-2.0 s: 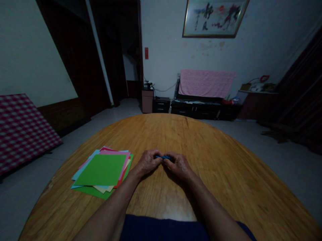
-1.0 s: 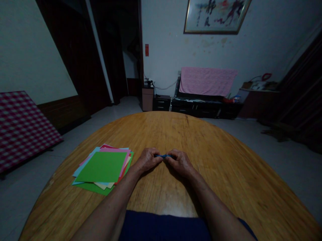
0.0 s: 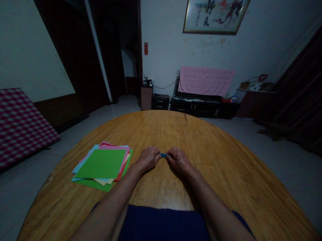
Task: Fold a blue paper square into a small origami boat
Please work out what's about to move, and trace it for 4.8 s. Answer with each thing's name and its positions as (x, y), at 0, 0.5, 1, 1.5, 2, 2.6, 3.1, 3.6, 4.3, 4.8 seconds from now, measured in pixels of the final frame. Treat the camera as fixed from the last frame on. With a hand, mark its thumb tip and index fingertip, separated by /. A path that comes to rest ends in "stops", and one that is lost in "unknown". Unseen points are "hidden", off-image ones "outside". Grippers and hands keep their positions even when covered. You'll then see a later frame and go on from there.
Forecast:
blue origami paper boat: (164, 155) (164, 154) (163, 155) (161, 155) (162, 156) (163, 150) (164, 151) (164, 148) (163, 148) (162, 145)
left hand: (161, 156)/(159, 157) (162, 156)/(161, 158) (159, 155)/(158, 157) (155, 156)/(161, 156) (157, 155)/(163, 156) (164, 153)/(164, 142) (163, 154)/(163, 142) (162, 152)/(163, 146) stops

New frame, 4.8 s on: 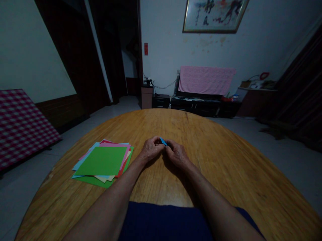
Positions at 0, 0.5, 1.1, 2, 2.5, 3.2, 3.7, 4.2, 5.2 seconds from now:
blue origami paper boat: (164, 142) (162, 142) (163, 146) (165, 148) (164, 145) (163, 145) (167, 142) (172, 137) (172, 136)
left hand: (163, 146)/(164, 143) (161, 143)/(164, 139) (163, 142)/(167, 141) (166, 146)/(166, 146) (165, 149)/(167, 139) (165, 150)/(163, 134) (168, 146)/(170, 137) (166, 135)/(169, 134) (167, 136)/(170, 136)
right hand: (166, 146)/(161, 142) (164, 145)/(161, 142) (165, 144)/(163, 145) (166, 146)/(167, 150) (169, 141)/(164, 144) (166, 144)/(161, 144) (172, 141)/(167, 139) (181, 137)/(178, 133) (178, 138)/(176, 137)

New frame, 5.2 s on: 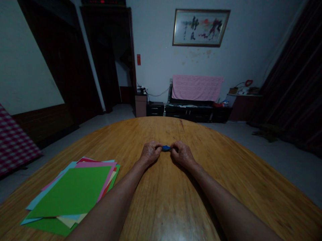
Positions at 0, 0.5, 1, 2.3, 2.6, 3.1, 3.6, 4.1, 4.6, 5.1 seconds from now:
blue origami paper boat: (166, 148) (164, 147) (165, 147) (167, 143) (172, 138) (178, 136) stops
left hand: (160, 148)/(164, 147) (160, 145)/(162, 149) (158, 144)/(160, 144) (158, 143)/(161, 143) (163, 138)/(164, 137) (169, 135)/(170, 134) stops
right hand: (173, 149)/(171, 149) (169, 149)/(168, 148) (171, 149)/(169, 145) (180, 145)/(177, 142) (181, 142)/(179, 138) (185, 140)/(184, 134) stops

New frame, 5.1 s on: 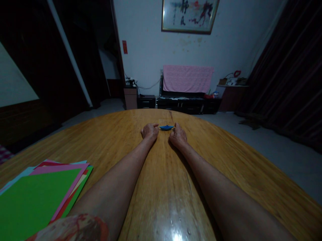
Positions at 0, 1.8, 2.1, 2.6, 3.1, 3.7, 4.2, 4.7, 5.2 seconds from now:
green paper sheet: (32, 202) (30, 200) (81, 173) (137, 155) (140, 158) (140, 156) (140, 160) (139, 156) (141, 152)
left hand: (157, 127)/(158, 125) (70, 176)/(72, 174) (100, 160)/(101, 162) (140, 173)/(147, 168) (125, 169)/(130, 166) (125, 160)/(122, 168) (126, 163)/(126, 166) (125, 158)/(125, 164) (124, 154)/(122, 159)
right hand: (173, 133)/(175, 124) (137, 162)/(132, 156) (139, 159)/(136, 147) (153, 167)/(144, 163) (155, 160)/(149, 158) (149, 158)/(151, 149) (147, 162)/(150, 145) (150, 156)/(146, 144) (146, 149)/(148, 141)

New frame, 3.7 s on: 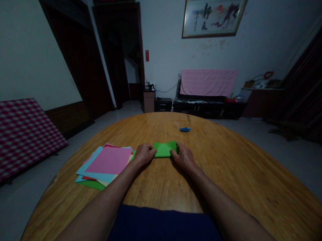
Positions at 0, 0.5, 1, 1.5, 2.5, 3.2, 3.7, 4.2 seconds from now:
left hand: (155, 150)/(153, 155) (155, 151)/(155, 155) (155, 149)/(154, 153) (156, 145)/(154, 148) stops
right hand: (172, 150)/(173, 144) (171, 153)/(172, 141) (173, 149)/(170, 140) (172, 143)/(172, 138) (172, 143)/(170, 145) stops

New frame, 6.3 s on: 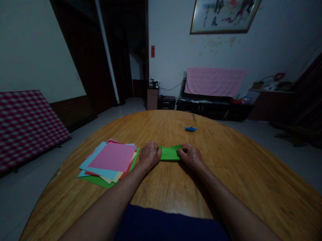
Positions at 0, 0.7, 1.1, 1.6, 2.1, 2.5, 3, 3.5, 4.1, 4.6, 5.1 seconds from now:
left hand: (159, 149)/(157, 152) (159, 149)/(157, 151) (159, 149)/(158, 151) (159, 149)/(158, 151) (159, 149)/(157, 150) (159, 150)/(158, 145) (162, 151)/(160, 155) (168, 157)/(162, 153) (162, 159)/(161, 152) (156, 159)/(161, 154) (157, 159)/(163, 153)
right hand: (180, 149)/(180, 155) (179, 150)/(179, 154) (179, 152)/(179, 147) (178, 154)/(175, 156) (176, 154)/(175, 156) (176, 154)/(174, 155) (175, 156)/(174, 154) (172, 156)/(174, 154) (173, 157)/(173, 154) (184, 157)/(179, 152) (166, 157)/(167, 147)

